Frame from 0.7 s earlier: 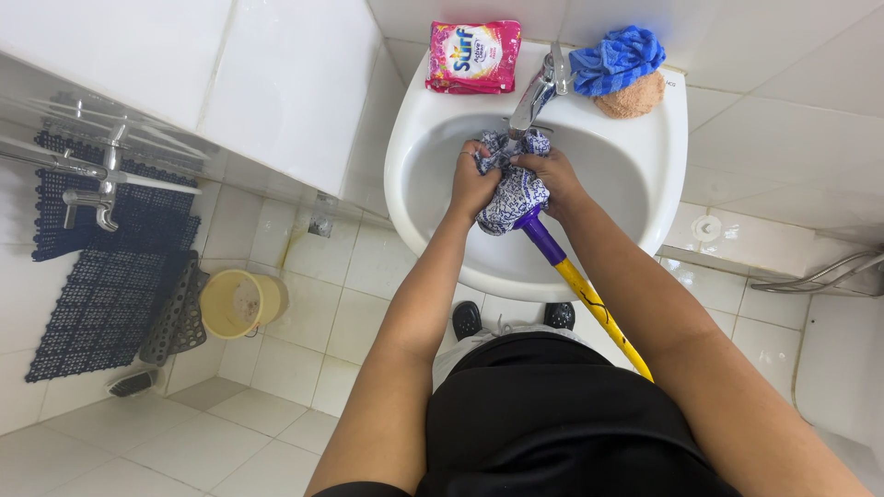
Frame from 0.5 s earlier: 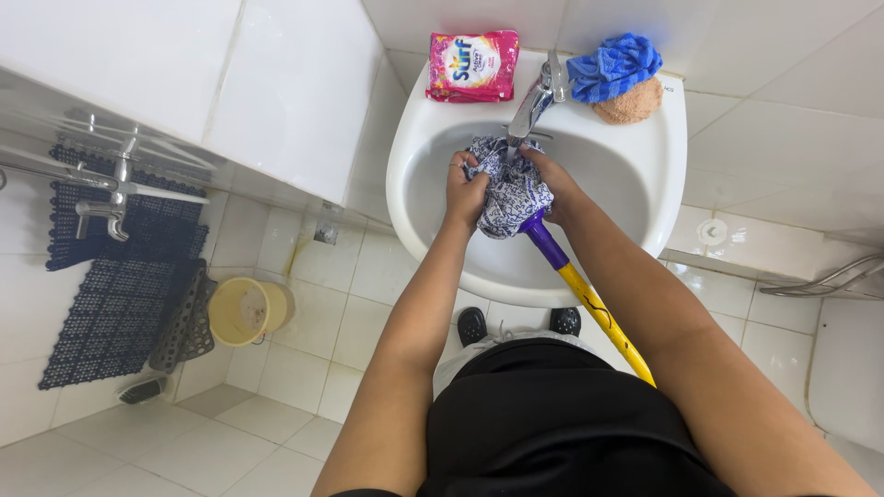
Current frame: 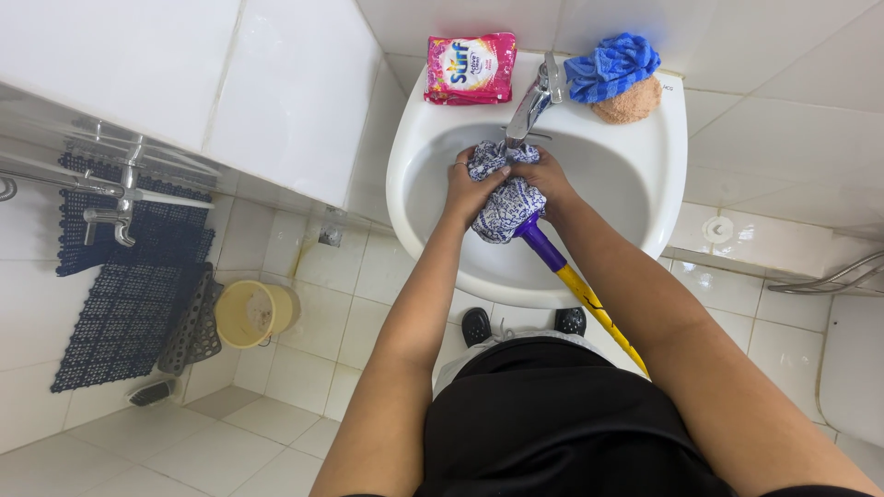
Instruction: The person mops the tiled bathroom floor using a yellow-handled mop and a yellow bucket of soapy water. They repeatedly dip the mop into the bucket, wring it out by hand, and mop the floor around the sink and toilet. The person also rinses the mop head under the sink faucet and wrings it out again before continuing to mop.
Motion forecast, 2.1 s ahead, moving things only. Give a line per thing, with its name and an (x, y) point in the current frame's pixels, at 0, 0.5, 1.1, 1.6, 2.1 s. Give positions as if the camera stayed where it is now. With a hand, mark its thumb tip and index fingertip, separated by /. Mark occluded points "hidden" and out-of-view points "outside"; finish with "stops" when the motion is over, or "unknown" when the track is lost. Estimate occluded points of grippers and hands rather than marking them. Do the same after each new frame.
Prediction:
left hand: (506, 170)/(475, 147) (497, 167)/(482, 160) (487, 158)/(469, 141) (491, 169)/(471, 155) (485, 161)/(482, 159)
right hand: (506, 167)/(508, 151) (507, 165)/(516, 153) (522, 163)/(520, 143) (516, 171)/(532, 148) (503, 168)/(503, 154)

